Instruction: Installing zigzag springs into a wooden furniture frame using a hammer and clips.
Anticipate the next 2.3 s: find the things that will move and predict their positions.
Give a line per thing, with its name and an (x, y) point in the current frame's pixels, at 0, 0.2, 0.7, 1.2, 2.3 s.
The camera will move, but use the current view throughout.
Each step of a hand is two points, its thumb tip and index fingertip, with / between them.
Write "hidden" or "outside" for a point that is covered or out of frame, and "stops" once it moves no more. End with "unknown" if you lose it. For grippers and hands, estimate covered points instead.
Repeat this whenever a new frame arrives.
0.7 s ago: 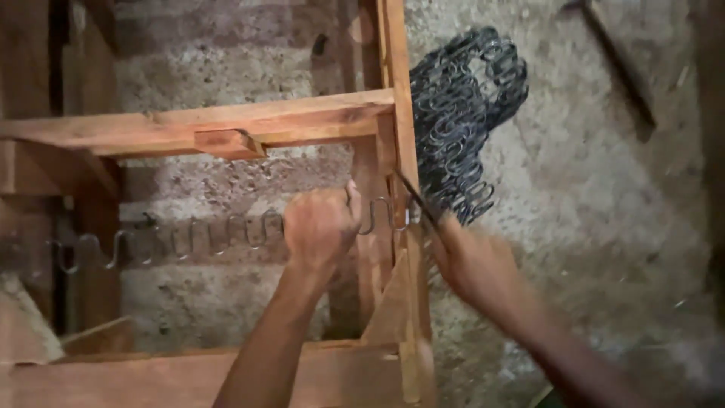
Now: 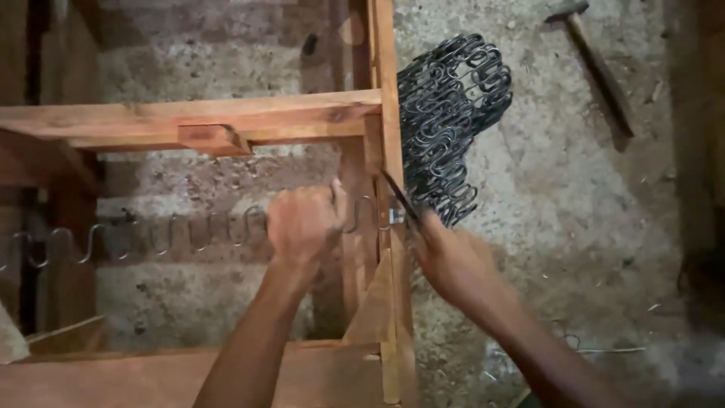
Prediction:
flat metal blade tool: (406, 205) (420, 216) (417, 212) (409, 201) (450, 203)
zigzag spring: (199, 232) (204, 230) (204, 235) (201, 233) (249, 205)
right hand: (423, 239)/(434, 234) (426, 245)/(437, 235) (429, 241)/(441, 233) (424, 241)/(439, 235) (455, 233)/(456, 237)

